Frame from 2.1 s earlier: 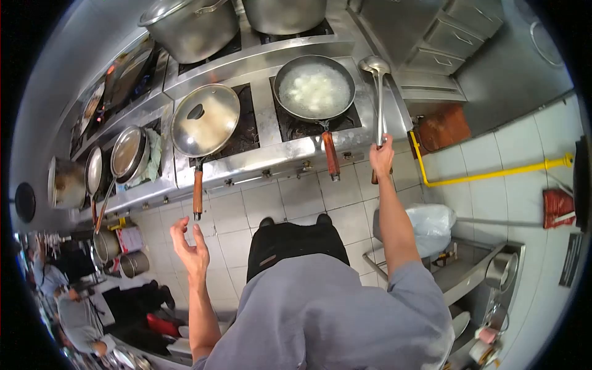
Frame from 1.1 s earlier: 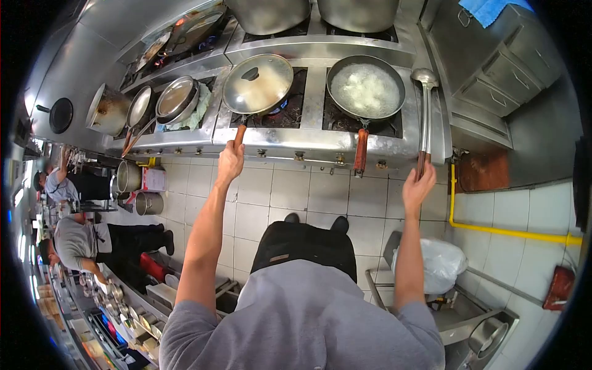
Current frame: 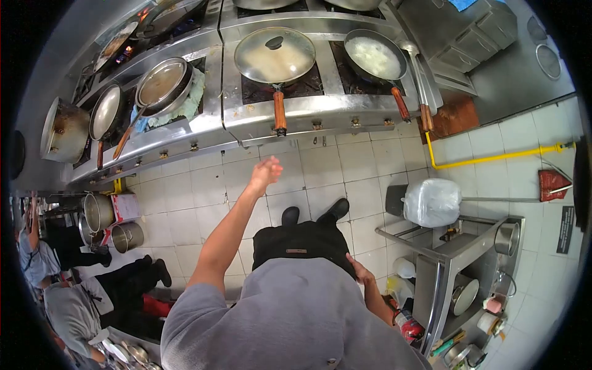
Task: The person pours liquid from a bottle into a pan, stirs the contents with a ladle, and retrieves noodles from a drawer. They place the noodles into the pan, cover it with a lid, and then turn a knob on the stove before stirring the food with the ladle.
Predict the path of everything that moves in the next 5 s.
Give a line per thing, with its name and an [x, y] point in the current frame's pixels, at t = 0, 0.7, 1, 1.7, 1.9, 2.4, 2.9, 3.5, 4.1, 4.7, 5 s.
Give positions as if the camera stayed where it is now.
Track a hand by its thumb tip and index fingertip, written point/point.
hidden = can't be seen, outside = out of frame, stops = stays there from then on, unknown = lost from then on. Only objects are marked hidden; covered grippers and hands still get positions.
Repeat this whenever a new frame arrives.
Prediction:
left hand: [272, 157]/[278, 162] [263, 131]/[277, 134] [276, 167]/[280, 167] [277, 129]/[271, 132] [277, 129]/[269, 132] [278, 129]/[268, 132] [280, 130]/[271, 134] [280, 133]/[270, 133] [282, 133]/[272, 134] [285, 131]/[274, 136] [285, 129]/[276, 137]
right hand: [348, 254]/[338, 263] [353, 262]/[343, 270] [353, 263]/[349, 268] [323, 268]/[326, 268] [327, 266]/[329, 267] [328, 266]/[329, 266] [326, 266]/[329, 266] [325, 266]/[328, 266] [327, 263]/[330, 264] [329, 262]/[331, 263] [334, 259]/[335, 261]

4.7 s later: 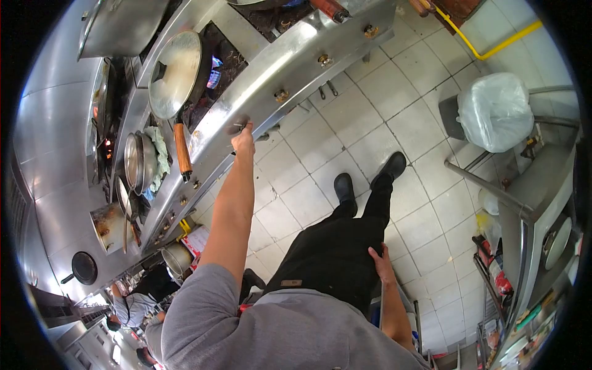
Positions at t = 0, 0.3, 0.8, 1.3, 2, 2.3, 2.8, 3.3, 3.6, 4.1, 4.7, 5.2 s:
left hand: [252, 123]/[248, 134] [250, 122]/[249, 135] [251, 123]/[249, 135] [253, 125]/[247, 132] [253, 125]/[246, 132] [252, 125]/[246, 134] [271, 148]/[261, 147] [288, 200]/[284, 209] [316, 207]/[316, 211] [333, 181]/[329, 183] [323, 198]/[326, 200] [281, 183]/[284, 183]
right hand: [371, 249]/[381, 243] [374, 247]/[384, 242] [376, 245]/[384, 240] [376, 243]/[384, 239] [375, 243]/[384, 239] [376, 241]/[385, 237] [405, 211]/[414, 205] outside outside outside outside outside

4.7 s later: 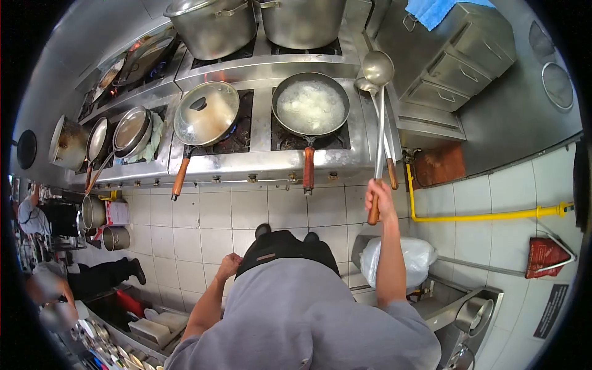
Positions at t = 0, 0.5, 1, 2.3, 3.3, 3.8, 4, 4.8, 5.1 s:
steel ladle with wooden handle: [381, 134] [330, 147] [310, 154] [351, 168] [348, 161] [349, 150] [346, 155] [339, 172] [344, 170]
left hand: [239, 258]/[239, 259] [218, 232]/[220, 233] [226, 222]/[226, 225] [315, 119]/[310, 111] [265, 148]/[262, 147] [264, 189]/[262, 188] [260, 177]/[256, 174] [296, 120]/[296, 113] [305, 116]/[304, 110]
right hand: [372, 177]/[370, 184] [320, 163]/[322, 167] [312, 176]/[311, 179] [366, 206]/[362, 204] [358, 191]/[356, 189] [356, 187]/[356, 181] [355, 195]/[355, 189] [349, 214]/[348, 209] [355, 216]/[354, 210]

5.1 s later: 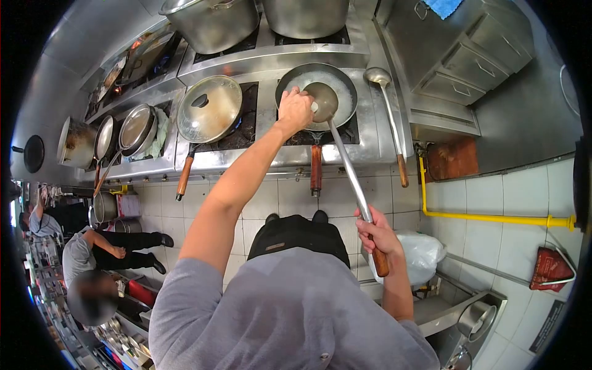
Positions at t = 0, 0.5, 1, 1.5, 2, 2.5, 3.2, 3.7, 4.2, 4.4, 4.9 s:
steel ladle with wooden handle: [350, 171] [349, 159] [324, 253] [297, 282] stops
left hand: [309, 112]/[308, 105] [279, 192]/[277, 190] [294, 191]/[288, 189] [305, 166]/[301, 170] [304, 168]/[302, 175] [306, 168]/[302, 175] [307, 169]/[302, 175] stops
right hand: [358, 223]/[357, 216] [350, 205]/[359, 199] [297, 279]/[301, 281] [278, 293]/[280, 293] stops

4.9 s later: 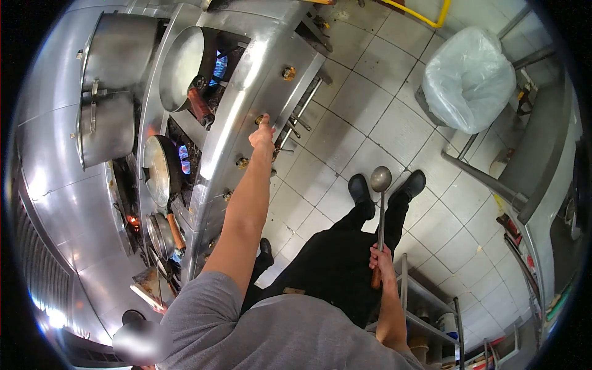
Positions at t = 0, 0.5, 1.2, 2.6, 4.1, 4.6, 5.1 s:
steel ladle with wooden handle: [381, 223] [378, 221] [381, 222] [206, 16] [266, 3] stops
left hand: [267, 116]/[269, 127] [268, 117]/[264, 132] [270, 116]/[265, 133] [286, 249]/[285, 248] unknown

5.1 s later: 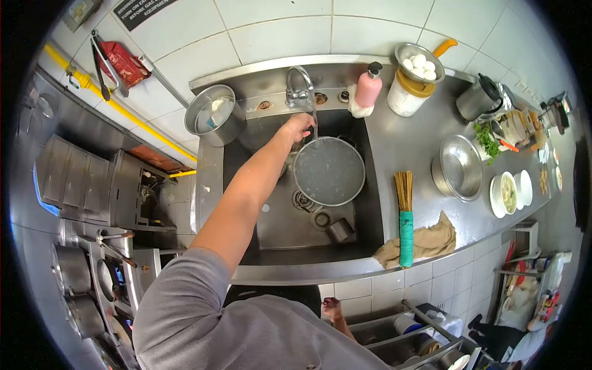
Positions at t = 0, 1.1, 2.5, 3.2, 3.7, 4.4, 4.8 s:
steel ladle with wooden handle: [115, 252] hidden [109, 264] [90, 259] [109, 306] [116, 333] [113, 332]
glass lid with black knob: [119, 334] [119, 334] [119, 334] [120, 334] [124, 333] [105, 338] [106, 335]
left hand: [314, 122]/[314, 118] [221, 190]/[220, 190] [176, 364]/[174, 363] [113, 341]/[111, 342] [114, 337]/[113, 338] [96, 345]/[101, 349] [98, 343]/[102, 347]
right hand: [329, 298]/[325, 300] [320, 288]/[321, 291] [129, 275]/[125, 265] [104, 276]/[106, 274] [117, 316]/[115, 310] [115, 328]/[112, 329] [111, 328]/[108, 328]

